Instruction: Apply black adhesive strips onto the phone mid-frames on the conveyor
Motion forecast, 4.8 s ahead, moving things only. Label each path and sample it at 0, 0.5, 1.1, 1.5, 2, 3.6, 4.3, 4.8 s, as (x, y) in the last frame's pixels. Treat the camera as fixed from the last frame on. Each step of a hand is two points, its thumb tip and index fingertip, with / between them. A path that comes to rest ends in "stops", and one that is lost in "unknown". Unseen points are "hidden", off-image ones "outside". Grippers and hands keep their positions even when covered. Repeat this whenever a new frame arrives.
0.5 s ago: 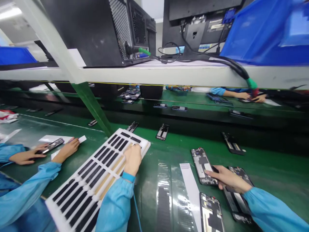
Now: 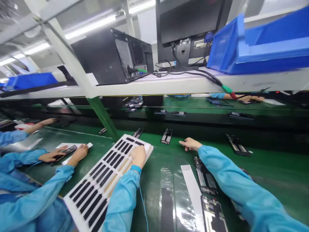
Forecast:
black tweezers: hidden hidden (189, 178) (177, 190) (182, 196) (198, 158) (193, 160) (195, 158)
bunch of small black plastic parts: hidden (120, 173) (150, 208) (161, 216) (158, 197) (164, 171) (181, 174) (174, 165)
phone mid-frame: (167, 136) (155, 159) (141, 187) stops
left hand: (148, 152)/(144, 148) (120, 169)/(122, 168) (157, 206)/(159, 201) (152, 223)/(165, 197) (154, 183)/(164, 189) (167, 171)/(167, 166) (172, 175)/(182, 164) (176, 165)/(179, 160)

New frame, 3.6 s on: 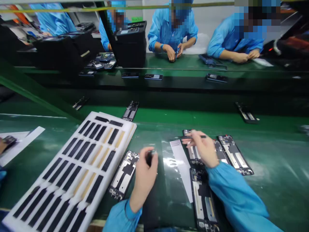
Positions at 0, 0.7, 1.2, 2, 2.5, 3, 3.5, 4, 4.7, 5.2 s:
black tweezers: (192, 137) (184, 137) (187, 136) (195, 148) (195, 150) (219, 142) (196, 142) (196, 141) (190, 134) (218, 169)
bunch of small black plastic parts: (150, 157) (169, 152) (162, 146) (170, 150) (169, 151) (164, 148) (169, 150) (170, 152) (171, 153) (169, 169)
left hand: (155, 156)/(155, 150) (159, 154)/(170, 141) (165, 145)/(167, 139) (170, 145)/(180, 147) (173, 150)/(180, 146) (170, 147)/(173, 144) (166, 161)/(179, 147) (168, 160)/(179, 147) (168, 159)/(178, 147) (175, 168)/(172, 165)
right hand: (197, 130)/(192, 136) (184, 132)/(180, 137) (187, 131)/(182, 134) (196, 144)/(187, 141) (197, 147)/(188, 147) (213, 139)/(203, 140) (195, 139)/(190, 143) (193, 139)/(189, 142) (185, 130)/(179, 133) (218, 162)/(208, 164)

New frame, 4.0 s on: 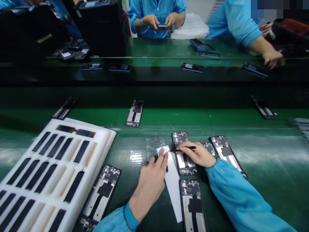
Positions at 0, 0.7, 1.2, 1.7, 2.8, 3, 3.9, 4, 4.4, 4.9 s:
black tweezers: (184, 149) (178, 140) (210, 183) (206, 184) hidden hidden hidden hidden (166, 155) (187, 209)
bunch of small black plastic parts: (157, 161) (157, 163) (153, 187) (166, 218) hidden hidden (126, 214) (138, 210) (124, 222) (124, 223)
phone mid-frame: (193, 206) (193, 206) (193, 206) (193, 206) (193, 206) (193, 206) (211, 137) (214, 123) stops
phone mid-frame: (135, 113) (135, 113) (135, 113) (135, 113) (135, 113) (135, 113) (135, 113) (159, 114) (169, 168) outside
left hand: (154, 172)/(167, 154) (154, 171)/(166, 154) (160, 187)/(157, 181) (170, 222)/(168, 219) outside outside/(200, 218) (132, 206)/(136, 200) (136, 206)/(142, 198) (127, 215)/(132, 209) (116, 230)/(130, 209)
right hand: (181, 148)/(177, 150) (171, 137)/(166, 139) (210, 175)/(199, 175) (206, 180)/(195, 178) outside outside unknown

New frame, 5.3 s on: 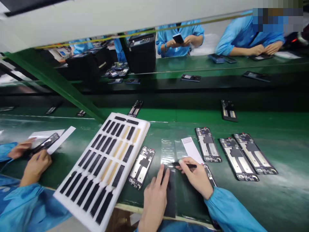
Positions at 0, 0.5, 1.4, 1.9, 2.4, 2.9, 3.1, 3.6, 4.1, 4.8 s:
black tweezers: (183, 165) (193, 170) (190, 175) (200, 134) (193, 135) (192, 135) (203, 136) (207, 149) (218, 165) (207, 140)
bunch of small black plastic parts: (160, 182) (161, 176) (165, 180) (178, 149) (169, 143) (170, 143) (175, 144) (182, 155) (186, 161) (182, 150)
left hand: (158, 188)/(168, 170) (164, 173)/(168, 169) (166, 169)/(170, 169) (169, 154)/(177, 141) (171, 151)/(178, 138) (173, 148)/(178, 138) (179, 144)/(180, 142) (188, 154)/(189, 152) (189, 160)/(192, 152) (180, 158)/(191, 143)
right hand: (181, 160)/(179, 164) (188, 163)/(183, 165) (188, 175)/(182, 172) (197, 130)/(195, 134) (191, 131)/(189, 135) (190, 131)/(188, 134) (199, 132)/(193, 134) (203, 145)/(197, 150) (214, 164)/(205, 161) (203, 137)/(200, 140)

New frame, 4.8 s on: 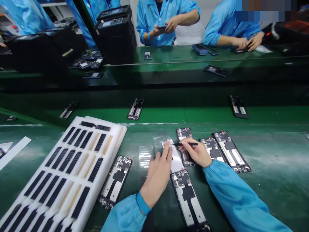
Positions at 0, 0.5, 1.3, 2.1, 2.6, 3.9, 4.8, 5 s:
black tweezers: (186, 144) (190, 144) (189, 143) (197, 144) (194, 175) hidden hidden hidden
bunch of small black plastic parts: (162, 157) (161, 152) (161, 152) (168, 151) (149, 176) hidden hidden outside
phone mid-frame: (189, 200) (189, 200) (189, 200) (189, 200) (189, 200) (189, 200) (195, 212) (196, 212)
left hand: (158, 167)/(171, 148) (162, 162)/(172, 145) (164, 160)/(172, 145) (163, 157)/(170, 146) (154, 176)/(157, 177) outside/(206, 224) outside/(197, 217) outside/(178, 225)
right hand: (183, 142)/(180, 144) (186, 142)/(183, 144) (185, 142)/(182, 144) (192, 143)/(184, 138) (190, 172)/(181, 167) outside/(211, 227) (203, 203)/(205, 199) (203, 206)/(205, 208)

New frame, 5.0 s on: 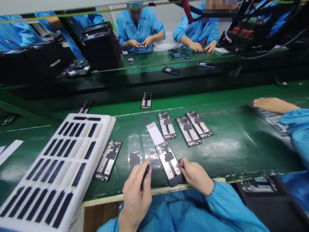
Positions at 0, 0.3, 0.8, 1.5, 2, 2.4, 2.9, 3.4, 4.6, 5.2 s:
black tweezers: hidden hidden hidden (163, 144) (143, 148) (144, 148) (143, 150) (142, 149) (154, 121) (154, 121)
bunch of small black plastic parts: (145, 176) (125, 176) (103, 170) hidden hidden (121, 163) (124, 163) (125, 162) (137, 135) (137, 131)
phone mid-frame: (169, 164) (151, 150) (157, 95) stops
phone mid-frame: (146, 100) (146, 100) (144, 100) (162, 158) stops
left hand: (147, 176)/(150, 162) (129, 170)/(130, 159) (104, 164)/(105, 157) unknown
right hand: (181, 168)/(183, 170) (168, 145)/(170, 146) (143, 101)/(149, 99) (159, 138)/(160, 145) (138, 146)/(139, 152) (142, 144)/(139, 146) (139, 147)/(136, 148) (137, 149)/(133, 148) (151, 118)/(152, 123) (152, 118)/(150, 122)

